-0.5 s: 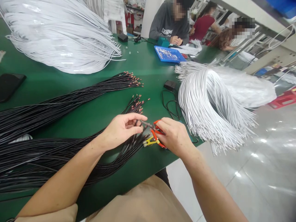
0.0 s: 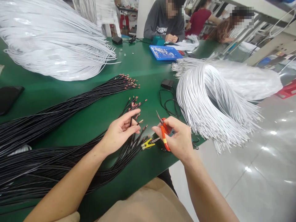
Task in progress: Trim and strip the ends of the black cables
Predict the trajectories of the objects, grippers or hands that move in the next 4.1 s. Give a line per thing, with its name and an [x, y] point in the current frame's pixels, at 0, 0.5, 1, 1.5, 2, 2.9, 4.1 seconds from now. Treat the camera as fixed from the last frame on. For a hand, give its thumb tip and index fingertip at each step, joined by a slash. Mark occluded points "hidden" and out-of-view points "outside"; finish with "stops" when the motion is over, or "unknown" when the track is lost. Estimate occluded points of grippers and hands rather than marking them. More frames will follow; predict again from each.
orange-handled scissors: [163, 129] [169, 132] [160, 135] [149, 132] [149, 131] [149, 132] [149, 129]
black cable: hidden hidden [138, 97] [136, 123] [133, 129] [132, 130] [129, 129]
left hand: [139, 126]/[140, 111] [141, 104]/[143, 101] [140, 100]/[140, 92] [137, 126]/[140, 114] [135, 131]/[139, 119] [135, 131]/[138, 120] [131, 129]/[136, 121]
right hand: [153, 127]/[164, 132] [165, 128]/[176, 134] [159, 132]/[169, 138] [147, 133]/[154, 134] [146, 132]/[152, 133] [146, 131]/[154, 139] [143, 129]/[155, 134]

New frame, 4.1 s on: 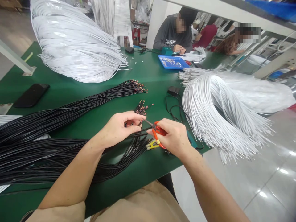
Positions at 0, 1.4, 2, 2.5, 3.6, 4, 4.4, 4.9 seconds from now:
orange-handled scissors: [156, 129] [167, 118] [169, 115] [169, 115] [169, 115] [169, 115] [166, 115] [164, 105]
black cable: [139, 126] [129, 117] hidden hidden hidden hidden hidden hidden
black cable: hidden hidden hidden hidden [145, 103] [126, 111] [130, 139] [117, 141]
left hand: [141, 127]/[145, 120] [129, 112]/[128, 106] [128, 107]/[122, 91] [125, 142]/[123, 128] [145, 103]/[144, 100] [128, 103]/[122, 90] [126, 142]/[123, 133] [118, 150]/[116, 139]
right hand: [151, 128]/[161, 134] [167, 119]/[170, 116] [142, 158]/[144, 158] [134, 169]/[136, 167] [136, 174]/[137, 173] [167, 182]/[165, 183] [168, 113]/[170, 112] [162, 108]/[163, 102]

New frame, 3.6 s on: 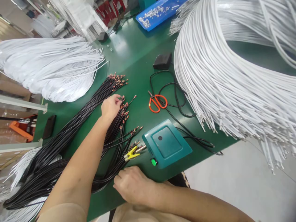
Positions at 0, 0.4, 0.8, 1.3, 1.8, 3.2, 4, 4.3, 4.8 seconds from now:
orange-handled scissors: [157, 102] [157, 102] [153, 104] [135, 96] [100, 166] [104, 159] [106, 156] [112, 149] [155, 108]
black cable: [121, 100] [72, 131] [75, 167] [74, 164] [82, 163] [82, 163] [72, 169] [71, 169] [37, 174]
left hand: [121, 101]/[120, 97] [71, 122]/[55, 112] [85, 162]/[82, 153] [82, 170]/[79, 160] [83, 169]/[84, 157] [79, 170]/[82, 157] [68, 171]/[74, 156] [69, 171]/[74, 156] [55, 161]/[49, 158]
right hand: [115, 187]/[120, 185] [110, 221]/[121, 214] [150, 103]/[155, 98] [131, 103]/[130, 94] [84, 176]/[92, 171] [89, 161]/[98, 161] [91, 161]/[97, 157] [95, 152]/[107, 151] [149, 110]/[155, 105]

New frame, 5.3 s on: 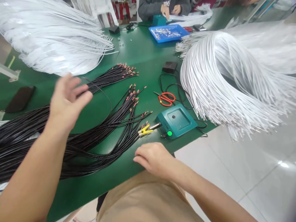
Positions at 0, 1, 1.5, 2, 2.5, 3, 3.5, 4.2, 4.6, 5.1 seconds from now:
black cable: [102, 91] [133, 90] [133, 90] hidden hidden hidden hidden hidden hidden hidden
bunch of black cables: [125, 142] [124, 131] [113, 115] [84, 114] [122, 139] [121, 138] [122, 138] [122, 139] [122, 139] [126, 138]
left hand: [96, 97]/[81, 80] [120, 140]/[123, 132] [112, 120]/[114, 117] [87, 89]/[92, 96] [131, 129]/[131, 126] [129, 131]/[131, 125] [132, 136]/[128, 131] [132, 139]/[132, 130] [132, 138]/[131, 131] [136, 136]/[134, 131]
right hand: [135, 156]/[139, 157] [130, 155]/[134, 157] [130, 155]/[135, 157] [130, 153]/[134, 157] [130, 143]/[130, 144] [131, 145]/[133, 147] [128, 145]/[132, 149] [131, 132]/[133, 136] [134, 133]/[133, 136] [150, 128]/[151, 131]

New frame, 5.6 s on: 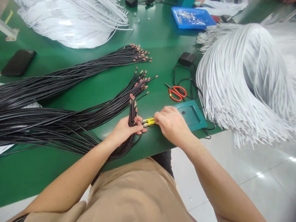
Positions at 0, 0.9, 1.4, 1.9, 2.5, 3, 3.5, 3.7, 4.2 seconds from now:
bunch of black cables: [132, 126] [128, 124] [127, 127] [125, 125] [127, 126] [125, 126] [125, 127] [127, 128] [124, 125]
left hand: [146, 126]/[142, 121] [141, 126]/[137, 122] [139, 132]/[137, 123] [136, 133]/[136, 120] [138, 131]/[138, 118] [134, 133]/[135, 122] [138, 134]/[133, 124] [136, 134]/[135, 123] [136, 128]/[132, 121]
right hand: [159, 118]/[158, 123] [151, 125]/[147, 126] [140, 127]/[140, 128] [140, 126]/[138, 126] [137, 123]/[136, 125] [139, 133]/[139, 144] [134, 126]/[134, 128] [134, 127]/[138, 130] [137, 125]/[138, 131]

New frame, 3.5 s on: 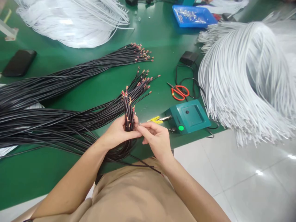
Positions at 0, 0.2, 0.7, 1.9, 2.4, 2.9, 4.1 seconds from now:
orange-handled scissors: [179, 92] [179, 92] [179, 92] [175, 92] [162, 102] [154, 111] [155, 125]
bunch of black cables: [129, 128] [131, 128] [129, 125] [128, 122] stops
left hand: [142, 134]/[137, 125] [141, 135]/[139, 123] [140, 128]/[136, 121] [138, 120]/[139, 120] [138, 122]/[137, 119] [140, 122]/[135, 120] [137, 118]/[137, 121]
right hand: [138, 126]/[138, 128] [139, 128]/[142, 130] [142, 125]/[142, 132] [179, 91]/[179, 86] [151, 92]/[151, 105] [140, 114]/[144, 113] [141, 120]/[147, 126]

